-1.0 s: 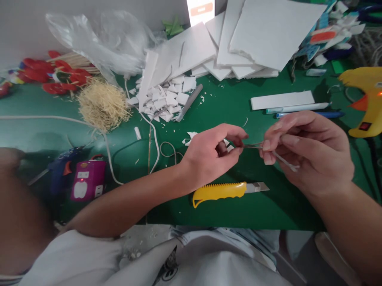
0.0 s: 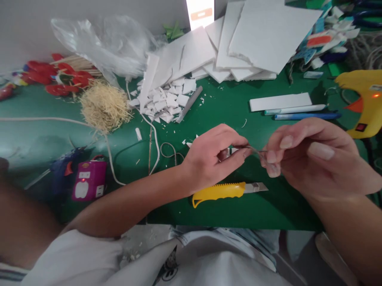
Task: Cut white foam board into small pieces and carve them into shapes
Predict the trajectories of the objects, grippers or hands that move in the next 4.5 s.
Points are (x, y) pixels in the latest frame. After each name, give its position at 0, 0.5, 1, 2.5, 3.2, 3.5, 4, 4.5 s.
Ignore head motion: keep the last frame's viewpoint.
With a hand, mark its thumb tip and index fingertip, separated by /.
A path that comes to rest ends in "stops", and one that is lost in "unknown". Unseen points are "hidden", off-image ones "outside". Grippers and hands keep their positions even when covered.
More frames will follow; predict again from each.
thin gray string: (255, 150) (256, 145) (254, 153) (251, 142) (250, 153) (257, 158) (268, 152) (259, 149)
left hand: (251, 152)/(248, 153) (249, 147)/(244, 155) (249, 156)/(243, 158) (249, 150)/(243, 153) (248, 157)/(248, 156) (257, 170)/(262, 144) (248, 161)/(258, 146) (268, 159)/(255, 149)
right hand: (314, 149)/(292, 146) (311, 161)/(301, 149) (263, 155)/(275, 145) (271, 137)/(276, 129) (251, 145)/(259, 149) (264, 151)/(283, 149) (282, 146)/(304, 141) (260, 148)/(260, 151)

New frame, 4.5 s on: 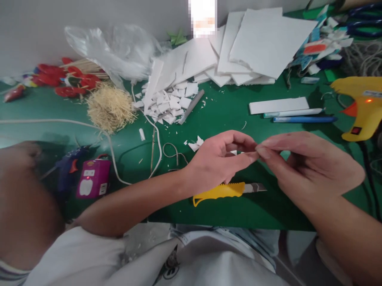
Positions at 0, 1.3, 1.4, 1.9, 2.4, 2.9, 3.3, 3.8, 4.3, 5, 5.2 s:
thin gray string: (257, 149) (254, 148) (254, 147) (255, 138) (255, 142) (254, 149) (254, 147) (253, 149) (250, 150) (251, 145) (251, 145)
small white and teal foam piece: (234, 153) (235, 158) (235, 159) (235, 158) hidden hidden hidden hidden (225, 157) (232, 162) (230, 162)
left hand: (265, 159)/(253, 150) (268, 141)/(249, 153) (270, 140)/(248, 151) (263, 140)/(246, 151) (251, 149)/(250, 155) (248, 154)/(251, 156) (251, 155)/(252, 159) (249, 156)/(249, 163) (248, 155)/(248, 158) (264, 140)/(251, 152) (251, 143)/(252, 149)
right hand: (258, 148)/(258, 151) (254, 148)/(251, 154) (254, 149)/(253, 154) (251, 154)/(261, 148) (257, 152)/(261, 153) (255, 153)/(260, 154) (257, 152)/(260, 153) (256, 153)/(244, 141) (254, 150)/(252, 157) (252, 148)/(249, 158) (252, 149)/(250, 160)

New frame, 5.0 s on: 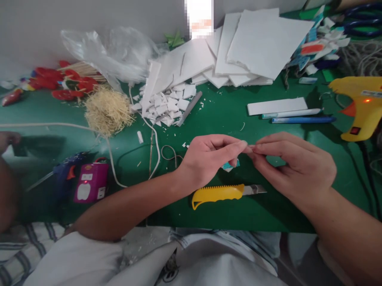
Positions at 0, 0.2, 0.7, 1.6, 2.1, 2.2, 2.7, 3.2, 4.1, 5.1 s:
thin gray string: (249, 148) (249, 147) (248, 150) (250, 149) (250, 149) (249, 150) (249, 157) (252, 154) (254, 155) (253, 150)
small white and teal foam piece: (230, 165) (229, 165) (227, 161) (229, 155) (227, 154) (226, 154) hidden hidden (224, 154) (218, 153)
left hand: (262, 143)/(249, 154) (249, 145)/(251, 151) (237, 155)/(251, 153) (246, 154)/(245, 158) (246, 153)/(247, 155) (244, 152)/(246, 155) (246, 156)/(241, 162) (241, 153)/(249, 160) (248, 154)/(248, 160) (249, 150)/(247, 155)
right hand: (250, 151)/(248, 161) (251, 151)/(248, 163) (249, 156)/(248, 163) (249, 155)/(253, 157) (250, 152)/(249, 161) (250, 154)/(249, 161) (249, 160)/(249, 168) (250, 158)/(252, 164) (254, 155)/(254, 161) (256, 150)/(258, 154)

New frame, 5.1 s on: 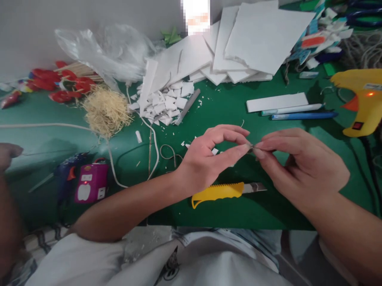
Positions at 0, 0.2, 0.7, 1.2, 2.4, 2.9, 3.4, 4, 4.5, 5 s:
thin gray string: (252, 148) (251, 148) (251, 148) (251, 147) (249, 147) (251, 149) (250, 152) (251, 151) (249, 154) (248, 154)
small white and teal foam piece: (216, 152) (221, 154) (218, 154) (222, 153) (225, 155) (226, 157) (228, 161) (233, 160) (235, 163) (236, 163)
left hand: (248, 148)/(246, 153) (247, 155)/(249, 151) (248, 152)/(246, 155) (245, 151)/(247, 154) (241, 147)/(243, 154) (242, 151)/(243, 157) (250, 156)/(245, 157) (241, 152)/(240, 158) stops
right hand: (255, 148)/(257, 152) (255, 148)/(260, 154) (254, 150)/(256, 148) (252, 150)/(253, 155) (250, 157)/(259, 155) (254, 154)/(255, 148) (253, 150)/(253, 157) (249, 157)/(254, 143) (253, 153)/(253, 155) (244, 156)/(246, 148)

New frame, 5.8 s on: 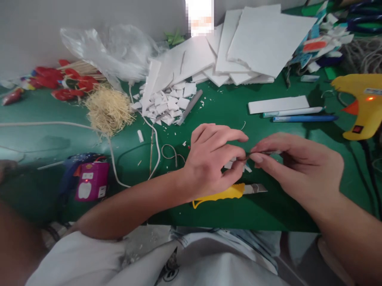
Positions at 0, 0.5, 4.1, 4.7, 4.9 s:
long white foam board strip: (278, 105) (278, 105) (278, 105) (270, 107) (253, 115)
left hand: (240, 153)/(242, 162) (238, 154)/(242, 162) (211, 136)/(220, 151) (219, 144)/(222, 156) (219, 144)/(222, 156)
right hand: (250, 153)/(252, 155) (260, 152)/(263, 158) unknown

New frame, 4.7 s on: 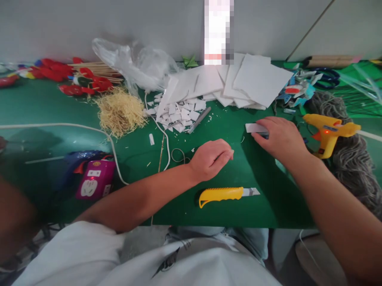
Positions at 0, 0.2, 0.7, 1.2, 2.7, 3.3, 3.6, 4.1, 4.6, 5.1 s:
long white foam board strip: (263, 128) (251, 133) (250, 134) (247, 135) (238, 145) (242, 140) (241, 140) (242, 136) (243, 136) (243, 120)
left hand: (232, 152)/(230, 162) (231, 152)/(230, 161) (240, 165)/(244, 148) (236, 154)/(239, 142) (238, 151)/(236, 151) (235, 146)/(233, 148) (236, 147)/(234, 147) (232, 143)/(232, 144) (233, 143)/(233, 142) (223, 132)/(221, 126)
right hand: (253, 132)/(252, 126) (245, 137)/(242, 130) (276, 127)/(268, 118) (253, 140)/(246, 125) (244, 148)/(243, 150) (249, 141)/(249, 139) (246, 143)/(244, 145) (250, 139)/(246, 136) (251, 134)/(251, 138) (255, 131)/(255, 124)

